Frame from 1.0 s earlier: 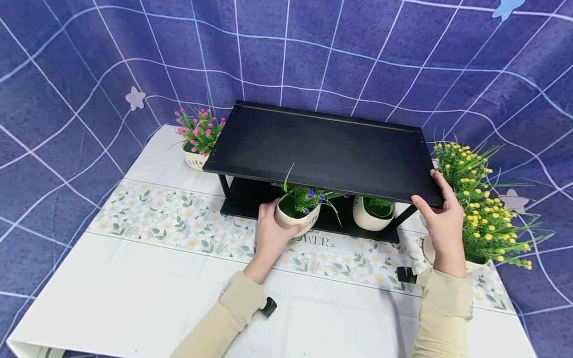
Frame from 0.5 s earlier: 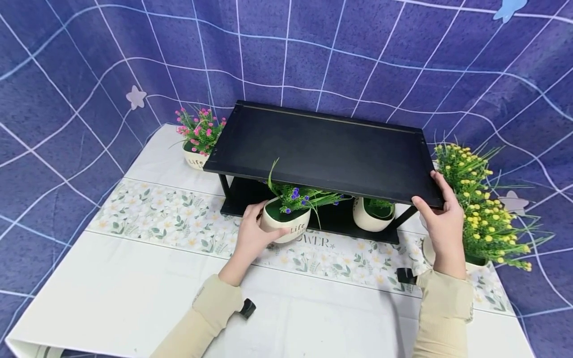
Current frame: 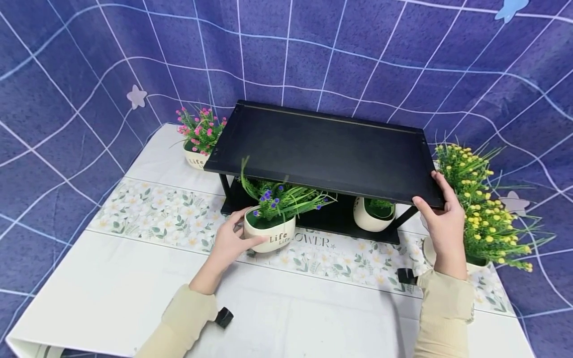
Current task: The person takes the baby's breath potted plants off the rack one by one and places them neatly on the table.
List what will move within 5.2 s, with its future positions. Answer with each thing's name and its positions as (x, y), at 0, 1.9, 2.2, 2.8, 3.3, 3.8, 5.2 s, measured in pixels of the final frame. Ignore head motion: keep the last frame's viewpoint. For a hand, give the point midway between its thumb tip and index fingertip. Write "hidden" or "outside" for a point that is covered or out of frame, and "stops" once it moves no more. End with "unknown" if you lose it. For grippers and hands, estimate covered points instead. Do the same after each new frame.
purple baby's breath in cream pot with 'Life' lettering: (270, 221) (169, 187) (176, 181) (191, 178) (191, 176) stops
left hand: (254, 222) (138, 202) (143, 193) (166, 179) (172, 186) (173, 183) (162, 197)

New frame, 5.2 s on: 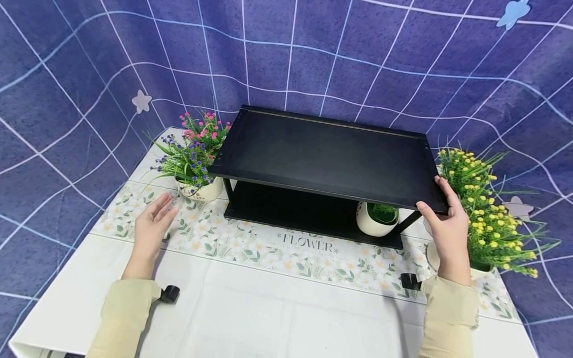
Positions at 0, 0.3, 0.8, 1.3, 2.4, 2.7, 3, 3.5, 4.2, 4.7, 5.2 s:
left hand: (166, 200) (179, 212) (217, 219) (257, 214) (331, 215) (346, 218) (355, 219) (370, 223) (367, 220) (362, 219) (360, 213)

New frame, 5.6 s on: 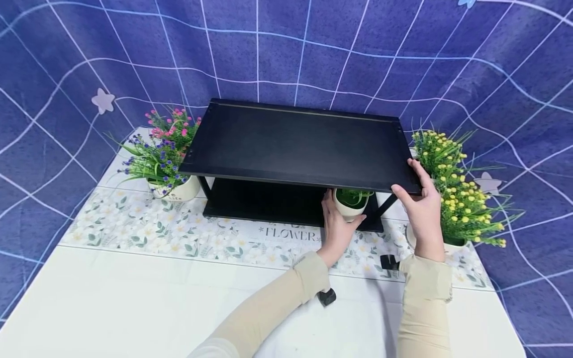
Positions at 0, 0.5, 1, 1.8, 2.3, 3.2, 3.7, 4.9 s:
purple baby's breath in plain cream pot: (351, 201) (350, 199) (347, 198) (334, 203) (314, 205) (273, 211) (252, 217) (182, 229)
left hand: (340, 200) (343, 198) (337, 198) (321, 203) (300, 206) (256, 216) (234, 224) (160, 244)

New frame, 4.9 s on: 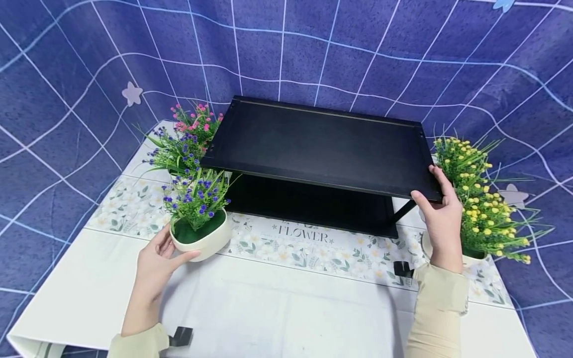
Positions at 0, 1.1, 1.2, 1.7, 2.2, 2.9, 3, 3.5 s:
purple baby's breath in plain cream pot: (200, 221) (184, 211) (183, 210) (182, 208) (182, 202) (181, 195) stops
left hand: (179, 234) (156, 219) (157, 217) (158, 219) (156, 209) (159, 206) (160, 206) unknown

